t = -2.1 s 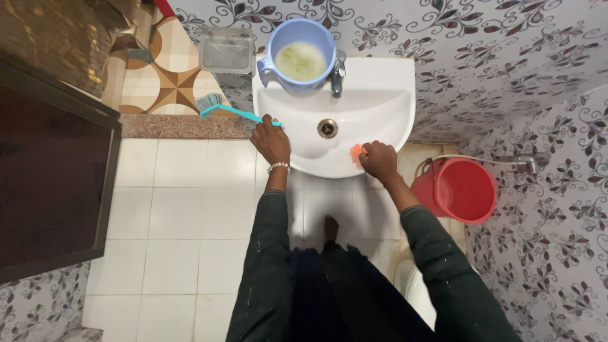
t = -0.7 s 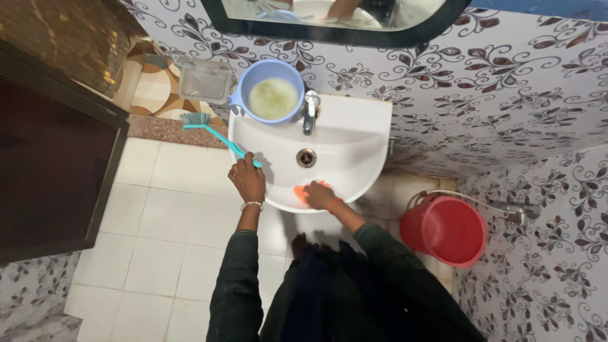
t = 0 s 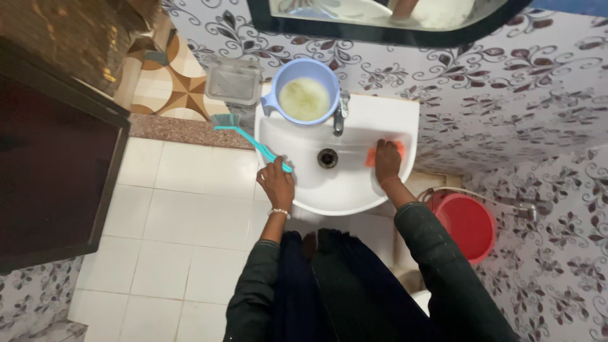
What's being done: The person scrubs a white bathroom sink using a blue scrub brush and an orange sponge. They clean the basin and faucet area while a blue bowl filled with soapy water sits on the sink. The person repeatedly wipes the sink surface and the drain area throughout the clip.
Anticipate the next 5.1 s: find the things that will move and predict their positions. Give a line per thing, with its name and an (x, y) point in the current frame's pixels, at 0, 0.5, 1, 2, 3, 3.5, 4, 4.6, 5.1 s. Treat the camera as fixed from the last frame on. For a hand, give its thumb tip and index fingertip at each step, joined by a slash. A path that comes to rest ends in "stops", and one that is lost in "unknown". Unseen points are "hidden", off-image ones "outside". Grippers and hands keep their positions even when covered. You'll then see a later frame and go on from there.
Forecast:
orange sponge cloth: (384, 152) (369, 152) (304, 155) (299, 193) (385, 171) (363, 177) (312, 188) (388, 150) (362, 155)
right hand: (381, 149)/(381, 144) (362, 146)/(362, 142) (297, 152)/(306, 140) (299, 196)/(292, 186) (371, 178)/(376, 177) (346, 187)/(347, 177) (308, 199)/(303, 189) (377, 157)/(377, 151) (344, 161)/(348, 142)

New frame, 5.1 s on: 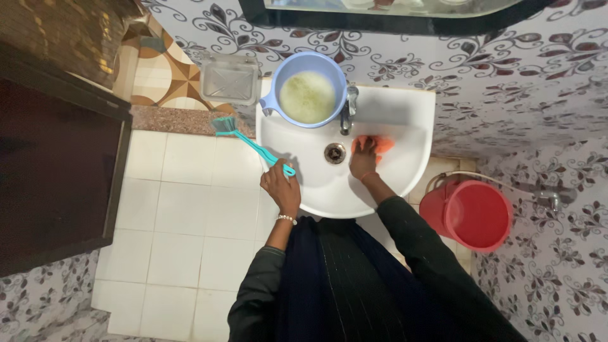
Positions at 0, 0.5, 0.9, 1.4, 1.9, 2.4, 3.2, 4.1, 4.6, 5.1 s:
orange sponge cloth: (373, 146) (315, 141) (278, 132) (290, 158) (327, 187) (397, 158) (345, 175) (321, 147) (352, 146) (402, 138)
right hand: (354, 153)/(358, 133) (308, 131)/(311, 128) (279, 125)/(279, 119) (291, 165)/(281, 156) (331, 185)/(318, 182) (388, 158)/(384, 161) (336, 178)/(331, 174) (321, 155)/(310, 142) (342, 152)/(338, 144) (402, 144)/(403, 135)

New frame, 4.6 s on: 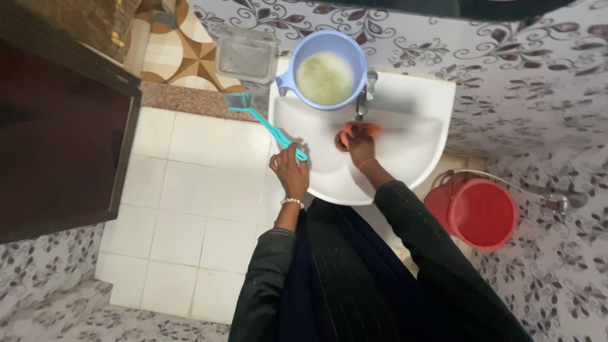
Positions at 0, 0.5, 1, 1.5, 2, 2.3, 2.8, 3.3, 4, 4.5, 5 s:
orange sponge cloth: (360, 133) (413, 128) (438, 113) (439, 94) (391, 80) (431, 85) (435, 86) (399, 88) (439, 115) (440, 118) (378, 103)
right hand: (349, 138)/(347, 130) (412, 134)/(414, 125) (454, 118)/(460, 95) (422, 96)/(438, 77) (381, 87)/(384, 71) (422, 83)/(427, 72) (427, 85)/(435, 73) (387, 94)/(394, 75) (434, 124)/(439, 104) (429, 127)/(435, 106) (372, 116)/(369, 96)

